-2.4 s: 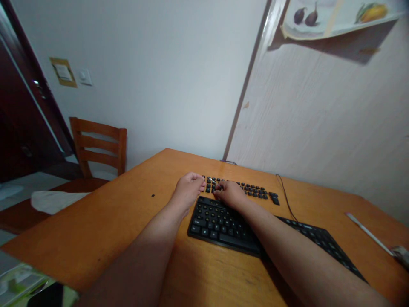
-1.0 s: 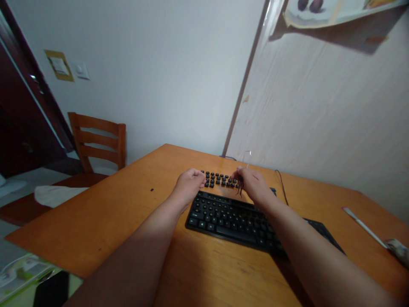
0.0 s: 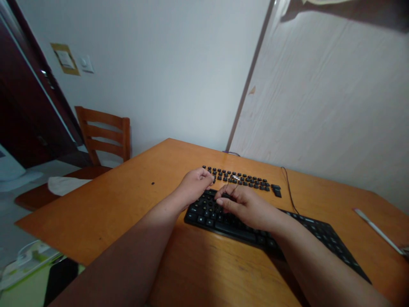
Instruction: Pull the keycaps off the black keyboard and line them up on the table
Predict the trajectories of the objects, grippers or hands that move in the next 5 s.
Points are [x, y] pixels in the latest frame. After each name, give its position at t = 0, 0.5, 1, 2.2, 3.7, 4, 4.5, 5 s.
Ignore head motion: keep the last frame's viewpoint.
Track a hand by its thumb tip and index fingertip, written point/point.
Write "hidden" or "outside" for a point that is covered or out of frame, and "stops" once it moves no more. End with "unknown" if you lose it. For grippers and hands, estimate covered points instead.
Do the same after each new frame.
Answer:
wire keycap puller with black handle: [227, 195] [224, 198] [223, 198] [236, 190] [246, 180] [236, 186] [236, 186] [234, 177]
black keycap: hidden hidden hidden [217, 196] [220, 184] [220, 184] [222, 182] [224, 180]
left hand: [214, 179]/[212, 181] [215, 178]/[213, 182] [215, 179]/[213, 182] [217, 185]/[215, 187] [219, 187]/[219, 180] [220, 187]/[220, 180] [221, 182]/[219, 176] [204, 168]/[203, 168]
right hand: [219, 201]/[216, 203] [217, 202]/[218, 211] [216, 204]/[217, 211] [221, 191]/[227, 200] [237, 176]/[231, 182] [224, 188]/[223, 179] [227, 186]/[224, 182] [228, 183]/[228, 184]

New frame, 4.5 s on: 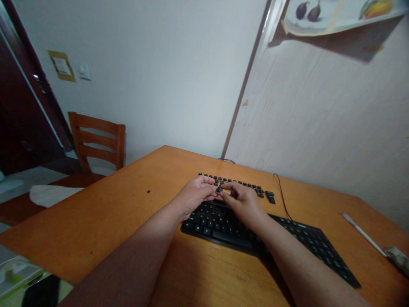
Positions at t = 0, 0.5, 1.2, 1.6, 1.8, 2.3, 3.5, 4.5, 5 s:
wire keycap puller with black handle: [233, 194] [230, 184] [224, 185] [223, 185] [223, 185] [234, 175] [233, 203] stops
left hand: [218, 189]/[215, 183] [201, 176]/[200, 176] [202, 176]/[202, 178] [203, 177]/[203, 179] [203, 177]/[203, 179] [205, 179]/[204, 180] [216, 191]/[215, 192] [216, 191]/[216, 193] [217, 195]/[217, 196]
right hand: [223, 194]/[221, 190] [224, 191]/[224, 191] [219, 193]/[218, 191] [218, 192]/[218, 191] [218, 192]/[218, 191] [230, 175]/[228, 181] [225, 210]/[222, 211] [220, 211]/[221, 216] [218, 207]/[225, 213]

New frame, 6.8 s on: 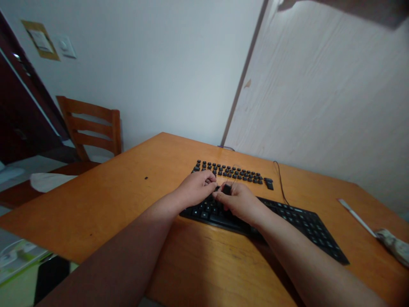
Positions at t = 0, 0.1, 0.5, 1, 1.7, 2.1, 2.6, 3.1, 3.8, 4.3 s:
wire keycap puller with black handle: [227, 188] [227, 189] [225, 193] [230, 190] [233, 188] [241, 181] [241, 180] [237, 180] [236, 181] [233, 173]
black keycap: hidden hidden hidden hidden [218, 198] [220, 188] [218, 183] [218, 182] [223, 179] [224, 176]
left hand: [216, 186]/[216, 185] [216, 186]/[216, 185] [216, 185]/[217, 186] [216, 186]/[217, 186] [216, 186]/[216, 186] [217, 183]/[219, 183] [221, 185]/[221, 180] [221, 182]/[219, 177] [219, 177]/[217, 170] [203, 165]/[202, 164]
right hand: [214, 194]/[220, 199] [213, 196]/[219, 200] [214, 201]/[218, 203] [215, 195]/[221, 198] [221, 195]/[225, 197] [225, 182]/[230, 188] [226, 173]/[225, 181] [229, 177]/[222, 177] [226, 182]/[225, 179] [227, 179]/[227, 179]

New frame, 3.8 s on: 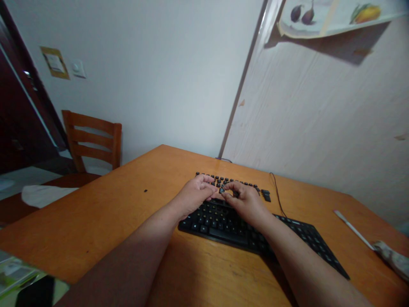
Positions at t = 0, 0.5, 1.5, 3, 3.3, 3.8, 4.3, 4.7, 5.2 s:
wire keycap puller with black handle: [235, 194] [231, 185] [225, 186] [247, 184] [240, 196] [235, 204] [230, 208] [232, 205] [230, 203]
left hand: [218, 189]/[215, 182] [202, 178]/[202, 176] [204, 179]/[204, 179] [207, 163]/[205, 165] [217, 172]/[215, 174] [220, 182]/[219, 185] [221, 183]/[219, 187] stops
right hand: [225, 195]/[224, 192] [225, 191]/[226, 192] [221, 191]/[220, 191] [238, 185]/[238, 194] [233, 202]/[234, 209] [230, 211]/[226, 216] [227, 214]/[226, 221] [219, 210]/[225, 216] [221, 211]/[224, 213]

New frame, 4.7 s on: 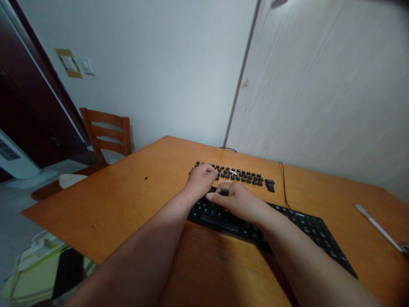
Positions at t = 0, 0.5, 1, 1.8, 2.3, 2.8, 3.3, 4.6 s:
wire keycap puller with black handle: [224, 193] [224, 191] [227, 190] [248, 173] [249, 172] [242, 173] [237, 179] [230, 175]
left hand: [216, 172]/[215, 176] [217, 174]/[216, 178] [218, 176]/[217, 179] [225, 179]/[229, 176] [227, 180]/[226, 175] [225, 177]/[223, 174] [225, 178]/[223, 173] [206, 160]/[207, 162]
right hand: [210, 198]/[217, 203] [214, 199]/[217, 201] [217, 201]/[219, 199] [234, 173]/[239, 178] [236, 167]/[234, 174] [235, 170]/[230, 176] [228, 181]/[225, 177] [225, 180]/[225, 181]

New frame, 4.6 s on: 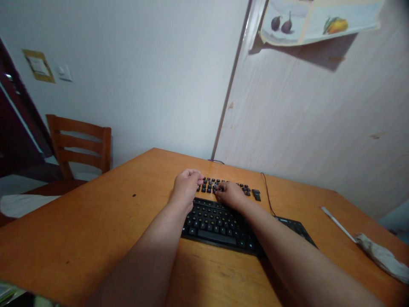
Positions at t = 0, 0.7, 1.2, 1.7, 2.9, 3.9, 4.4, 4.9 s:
wire keycap puller with black handle: [222, 188] [221, 187] [238, 176] [244, 186] [222, 211] [227, 204] [229, 203] [241, 191]
left hand: [201, 174]/[202, 176] [202, 174]/[203, 177] [202, 175]/[203, 177] [208, 179]/[207, 181] [212, 184]/[211, 186] [215, 187]/[214, 191] stops
right hand: [218, 193]/[217, 193] [217, 193]/[216, 193] [232, 176]/[227, 181] [234, 186]/[234, 193] [219, 218]/[219, 224] [219, 213]/[223, 217] [220, 213]/[223, 216] [227, 196]/[229, 202]

